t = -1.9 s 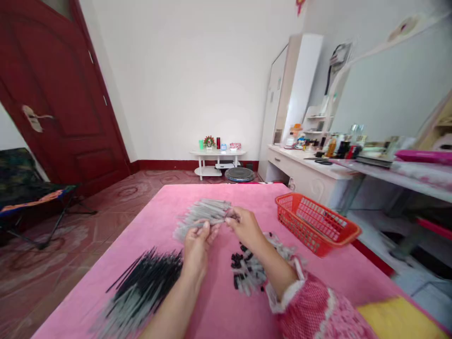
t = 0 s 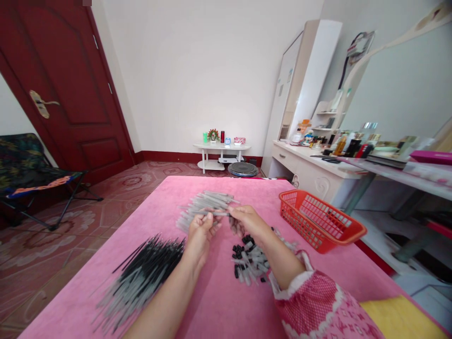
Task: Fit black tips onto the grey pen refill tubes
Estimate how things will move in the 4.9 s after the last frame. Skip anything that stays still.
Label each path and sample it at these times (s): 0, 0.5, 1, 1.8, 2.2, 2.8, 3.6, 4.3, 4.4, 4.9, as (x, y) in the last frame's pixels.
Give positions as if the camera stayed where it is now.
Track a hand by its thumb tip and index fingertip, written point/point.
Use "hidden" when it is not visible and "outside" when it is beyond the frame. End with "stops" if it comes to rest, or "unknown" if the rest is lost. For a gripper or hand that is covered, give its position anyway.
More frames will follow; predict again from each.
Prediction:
grey translucent pen tube: (218, 214) (216, 214) (213, 218) (212, 220) (228, 215) (229, 217) (230, 222) (228, 216) (230, 213) (244, 186)
translucent pen cap: hidden hidden hidden (247, 203) (247, 201) (242, 204) (243, 212) (244, 202) (246, 200) (259, 194)
left hand: (215, 213)/(212, 211) (215, 213)/(211, 212) (213, 213)/(211, 211) (216, 214)/(220, 213) (226, 220)/(232, 222) (223, 217)/(231, 227) (223, 232)/(228, 224) (206, 216)/(223, 215) (206, 217)/(221, 216) (214, 220)/(224, 222)
right hand: (227, 206)/(230, 224) (228, 210)/(230, 221) (234, 237)/(240, 239) (244, 205)/(242, 208) (247, 195)/(248, 199) (238, 210)/(239, 209) (237, 217)/(239, 218) (241, 200)/(244, 206) (243, 198)/(247, 205) (257, 192)/(258, 191)

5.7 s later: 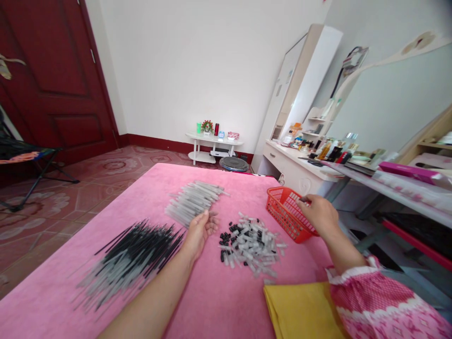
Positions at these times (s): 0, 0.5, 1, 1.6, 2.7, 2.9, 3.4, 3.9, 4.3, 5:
grey translucent pen tube: hidden hidden hidden hidden hidden hidden hidden (188, 211) (167, 195) (166, 191)
left hand: (210, 210)/(217, 213) (211, 213)/(218, 215) (211, 213)/(219, 216) (213, 213)/(218, 219) (213, 213)/(220, 218) (204, 206)/(209, 213) (175, 196)/(180, 198) (195, 200)/(197, 205) (168, 191)/(174, 193) (172, 189)/(177, 190)
right hand: (298, 201)/(300, 202) (224, 211)/(223, 214) (226, 215)/(225, 221) (221, 219)/(221, 225) (215, 193)/(215, 196) (216, 202)/(216, 203) (205, 232)/(197, 231) (200, 215)/(199, 222) (177, 261)/(164, 265) (172, 261)/(167, 262)

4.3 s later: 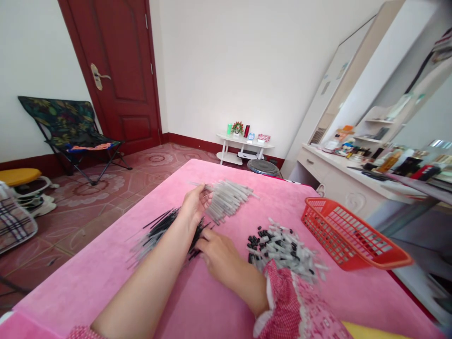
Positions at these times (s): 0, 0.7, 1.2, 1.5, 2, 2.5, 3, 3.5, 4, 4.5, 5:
grey translucent pen tube: (203, 187) (203, 184) (213, 197) (245, 216) (232, 212) (229, 208) (228, 212) (230, 214) (230, 214) (232, 214) (234, 212)
thin black pen refill: hidden (201, 241) (255, 204) (266, 198) (260, 198) (256, 197) hidden hidden hidden hidden hidden
left hand: (204, 184)/(209, 187) (208, 183)/(212, 185) (216, 194)/(220, 196) (251, 218)/(253, 228) (235, 209)/(235, 206) (232, 209)/(231, 204) (234, 210)/(233, 205) (236, 210)/(235, 206) (237, 211)/(236, 207) (238, 210)/(237, 206) (241, 212)/(240, 208)
right hand: (207, 252)/(196, 253) (204, 251)/(200, 251) (257, 197)/(254, 192) (273, 191)/(273, 189) (272, 193)/(276, 191) (265, 194)/(266, 194) (265, 224)/(262, 223) (264, 242)/(259, 238) (258, 219)/(256, 219) (252, 211)/(253, 207) (252, 212)/(252, 208)

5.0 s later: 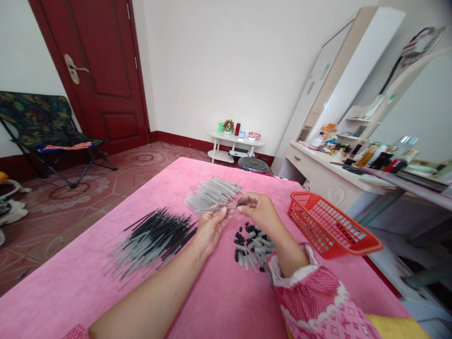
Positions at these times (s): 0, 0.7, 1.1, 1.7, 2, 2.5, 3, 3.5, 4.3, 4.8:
grey translucent pen tube: (220, 209) (221, 208) (221, 209) (220, 209) (221, 209) (219, 207) (228, 207) (241, 207) (239, 211) (239, 211)
left hand: (227, 209)/(226, 205) (228, 209)/(226, 204) (228, 209)/(227, 205) (228, 209)/(226, 206) (228, 210)/(227, 206) (223, 205)/(229, 203) (227, 208)/(233, 213) (231, 210)/(235, 218) (230, 210)/(234, 222) (234, 214)/(236, 224)
right hand: (238, 208)/(238, 205) (239, 201)/(240, 215) (237, 206)/(238, 212) (237, 206)/(239, 210) (236, 207)/(238, 212) (254, 235)/(248, 232) (259, 207)/(257, 207) (260, 196)/(259, 200) (253, 204)/(250, 202) (250, 203)/(248, 205)

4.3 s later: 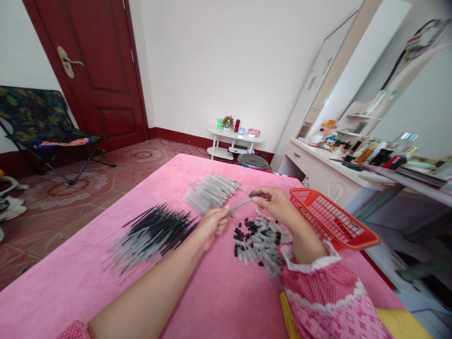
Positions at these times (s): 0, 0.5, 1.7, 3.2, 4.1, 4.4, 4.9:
grey translucent pen tube: (239, 206) (239, 207) (280, 178) hidden hidden hidden hidden
translucent pen cap: (253, 199) (251, 199) (305, 176) hidden hidden hidden hidden
left hand: (229, 205)/(234, 217) (233, 209)/(236, 220) (238, 213)/(241, 214) (218, 202)/(223, 212) (214, 201)/(220, 212) (214, 201)/(222, 211) (216, 198)/(225, 205)
right hand: (252, 199)/(250, 197) (250, 198)/(248, 201) (301, 171)/(300, 173) (227, 214)/(219, 211) (224, 215)/(216, 211) (227, 215)/(222, 216) (231, 203)/(223, 200)

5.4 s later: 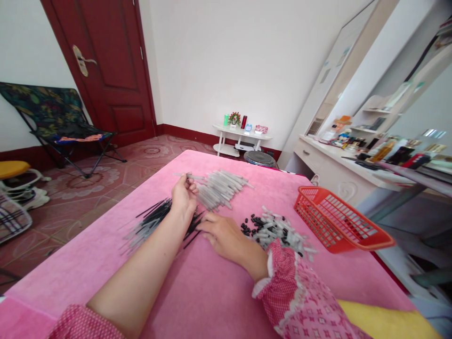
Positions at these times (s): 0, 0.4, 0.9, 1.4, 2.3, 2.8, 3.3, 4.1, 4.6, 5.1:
grey translucent pen tube: (195, 180) (196, 182) (218, 193) (223, 195) (220, 196) (220, 196) (226, 197) stops
thin black pen refill: (193, 238) (201, 239) (256, 181) (252, 184) hidden hidden hidden hidden hidden hidden
left hand: (187, 173)/(191, 174) (191, 176)/(195, 177) (218, 189)/(219, 191) (220, 192)/(222, 194) (219, 192)/(220, 192) (222, 193)/(221, 194) (226, 193)/(225, 196) stops
right hand: (206, 233)/(198, 233) (209, 236)/(202, 240) (265, 180)/(265, 178) (259, 182)/(259, 180) (251, 219)/(243, 217) (248, 222)/(240, 220) (245, 195)/(243, 192) (244, 197)/(243, 193) (246, 192)/(246, 201) (244, 195)/(244, 202)

